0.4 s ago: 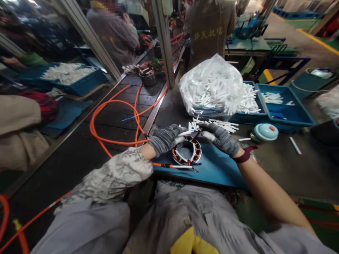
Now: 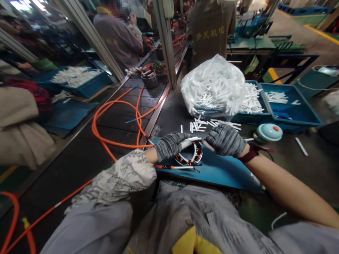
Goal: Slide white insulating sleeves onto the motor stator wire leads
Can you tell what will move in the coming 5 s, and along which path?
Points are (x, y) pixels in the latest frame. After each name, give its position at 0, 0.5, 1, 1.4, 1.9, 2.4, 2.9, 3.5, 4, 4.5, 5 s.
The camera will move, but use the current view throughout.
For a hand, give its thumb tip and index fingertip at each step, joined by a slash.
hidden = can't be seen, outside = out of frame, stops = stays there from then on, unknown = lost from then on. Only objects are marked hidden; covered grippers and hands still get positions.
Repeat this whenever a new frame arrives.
motor stator with orange cables: (189, 152) (189, 154) (187, 155) (187, 156) (189, 156) (189, 153) (180, 148) stops
white insulating sleeve: (204, 140) (205, 142) (185, 140) (185, 141) (193, 144) (187, 146) (172, 140) (167, 140) (166, 142) (165, 144) (170, 142)
white insulating sleeve: hidden hidden hidden hidden hidden hidden (203, 125) (202, 147) (188, 143) (196, 143) (198, 143)
white insulating sleeve: hidden hidden hidden hidden hidden hidden hidden hidden hidden (198, 123) (207, 120)
left hand: (190, 141)/(195, 138) (189, 139)/(189, 138) (180, 141)/(177, 140) (181, 141)/(178, 143) (196, 143)/(187, 142) (186, 167)/(191, 161) (190, 160)/(186, 144) (173, 153)/(181, 146) (174, 151)/(184, 148) (152, 171)/(162, 169) (186, 179)/(187, 179)
right hand: (201, 142)/(207, 143) (209, 146)/(203, 138) (183, 140)/(184, 146) (184, 141)/(183, 144) (197, 142)/(196, 141) (180, 132)/(179, 132) (204, 127)/(202, 123) (202, 150)/(200, 146) (186, 145)/(181, 144) (201, 127)/(196, 126) (207, 120)/(206, 117)

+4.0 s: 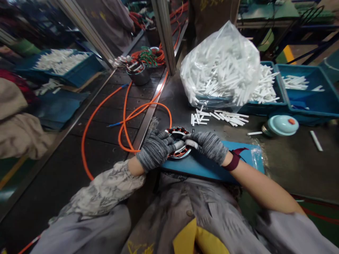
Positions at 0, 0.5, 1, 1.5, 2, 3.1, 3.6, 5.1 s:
white insulating sleeve: (188, 139) (198, 139) (200, 141) (200, 141) (200, 139) (199, 138) stops
white insulating sleeve: hidden (200, 116) (211, 112) (214, 133) (208, 153) (212, 155) (208, 155) (199, 160)
left hand: (173, 147)/(184, 145) (150, 169)/(160, 167) (186, 181)/(187, 180) (195, 173)/(198, 148) (175, 149)/(177, 146) (187, 159)/(181, 157) (185, 160)/(181, 158) (184, 157)/(184, 141)
right hand: (186, 142)/(181, 140) (203, 119)/(198, 118) (211, 112)/(209, 109) (217, 137)/(212, 130) (204, 156)/(201, 154) (211, 159)/(208, 153) (209, 159)/(205, 152) (229, 149)/(216, 150)

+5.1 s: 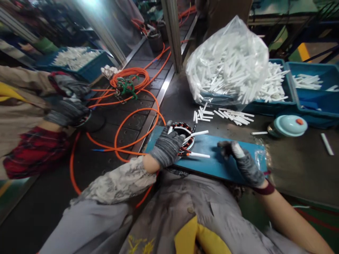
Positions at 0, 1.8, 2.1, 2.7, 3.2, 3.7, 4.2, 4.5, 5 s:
motor stator with orange cables: (181, 139) (26, 195) (26, 195) hidden hidden hidden hidden hidden hidden
right hand: (231, 146)/(217, 147) (225, 168)/(220, 162) (223, 167)/(218, 161) (220, 159)/(219, 151) (219, 160)/(219, 152) (220, 158)/(219, 151) stops

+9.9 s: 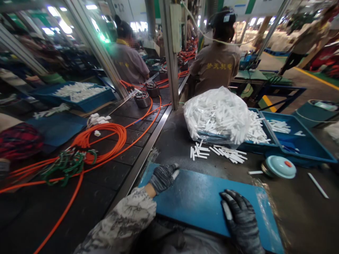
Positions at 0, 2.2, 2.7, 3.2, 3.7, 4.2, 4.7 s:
motor stator with orange cables: (142, 99) hidden (146, 162) (207, 207) (198, 202) (196, 202) hidden
white insulating sleeve: hidden hidden hidden hidden (211, 180) (185, 183) (186, 182)

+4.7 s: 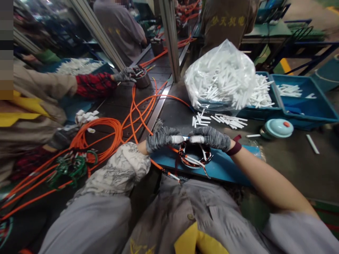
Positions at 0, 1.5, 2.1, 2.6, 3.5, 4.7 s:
white insulating sleeve: (185, 138) (163, 145) (177, 134) (177, 133) (176, 132) (173, 140)
white insulating sleeve: hidden (211, 136) (220, 132) (215, 140) (196, 135) (209, 136)
right hand: (190, 141)/(187, 140) (212, 132)/(212, 132) (219, 136)/(216, 132) (216, 142)/(214, 138) (194, 137)/(194, 138) (235, 148)/(237, 145)

